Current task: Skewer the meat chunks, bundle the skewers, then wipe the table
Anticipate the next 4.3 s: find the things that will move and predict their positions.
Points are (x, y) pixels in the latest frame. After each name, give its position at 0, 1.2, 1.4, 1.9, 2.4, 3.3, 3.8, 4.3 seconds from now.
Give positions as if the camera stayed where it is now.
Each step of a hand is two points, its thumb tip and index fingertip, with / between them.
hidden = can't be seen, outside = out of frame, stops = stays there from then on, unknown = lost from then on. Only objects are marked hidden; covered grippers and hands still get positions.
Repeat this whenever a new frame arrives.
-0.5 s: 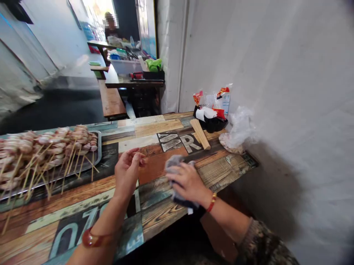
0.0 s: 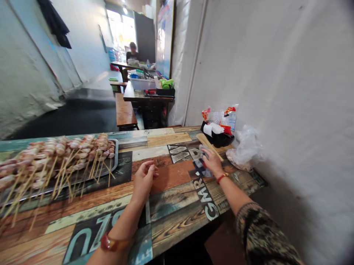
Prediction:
grey cleaning cloth: (202, 162) (151, 143) (141, 155) outside (205, 197) (186, 177) (146, 142) (87, 223)
left hand: (156, 164)/(154, 162) (151, 171)/(153, 166) (149, 171)/(152, 164) (94, 246)/(95, 228) outside/(73, 257) outside outside outside
right hand: (204, 156)/(200, 149) (146, 145)/(147, 136) (142, 163)/(137, 153) outside (199, 203)/(196, 184) (183, 177)/(184, 164) (141, 144)/(144, 136) (103, 231)/(84, 223)

